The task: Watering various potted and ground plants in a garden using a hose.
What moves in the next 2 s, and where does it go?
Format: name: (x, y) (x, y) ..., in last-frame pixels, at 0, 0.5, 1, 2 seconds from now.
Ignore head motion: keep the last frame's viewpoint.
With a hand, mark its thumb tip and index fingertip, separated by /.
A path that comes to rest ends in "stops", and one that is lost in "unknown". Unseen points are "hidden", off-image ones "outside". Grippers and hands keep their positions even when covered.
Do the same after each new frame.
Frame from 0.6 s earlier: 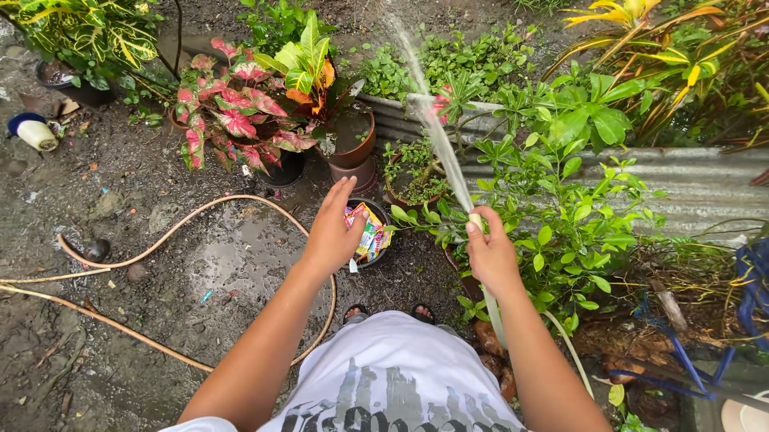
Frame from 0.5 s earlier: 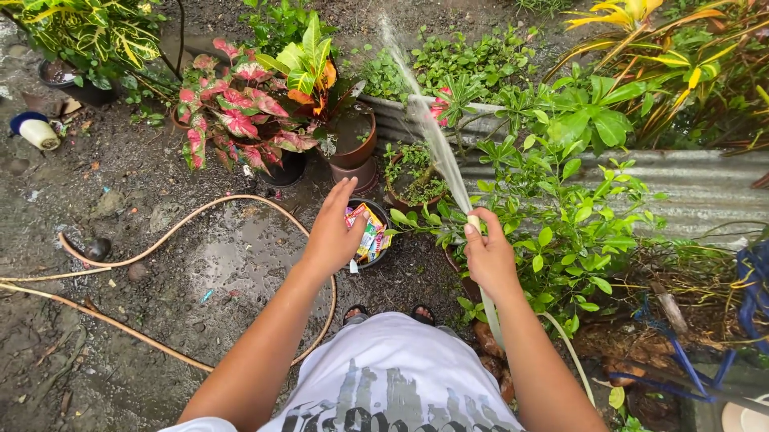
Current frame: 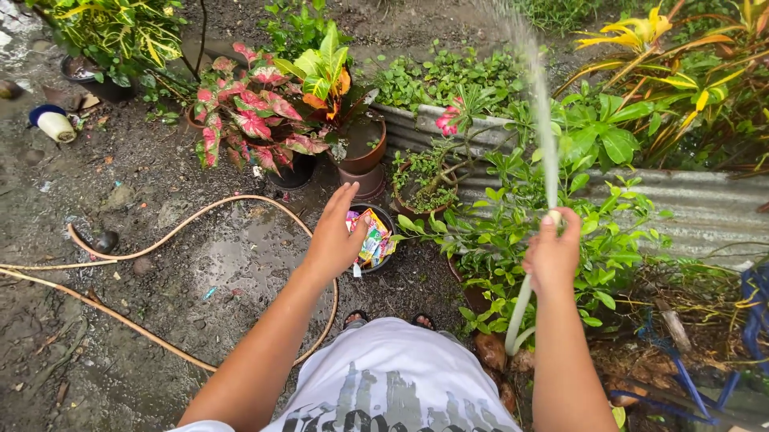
garden hose: (523, 300) (523, 291) (538, 295) (544, 293)
right hand: (543, 218)/(549, 212) (557, 211)/(562, 209) (586, 217)/(590, 214) (601, 218)/(603, 215)

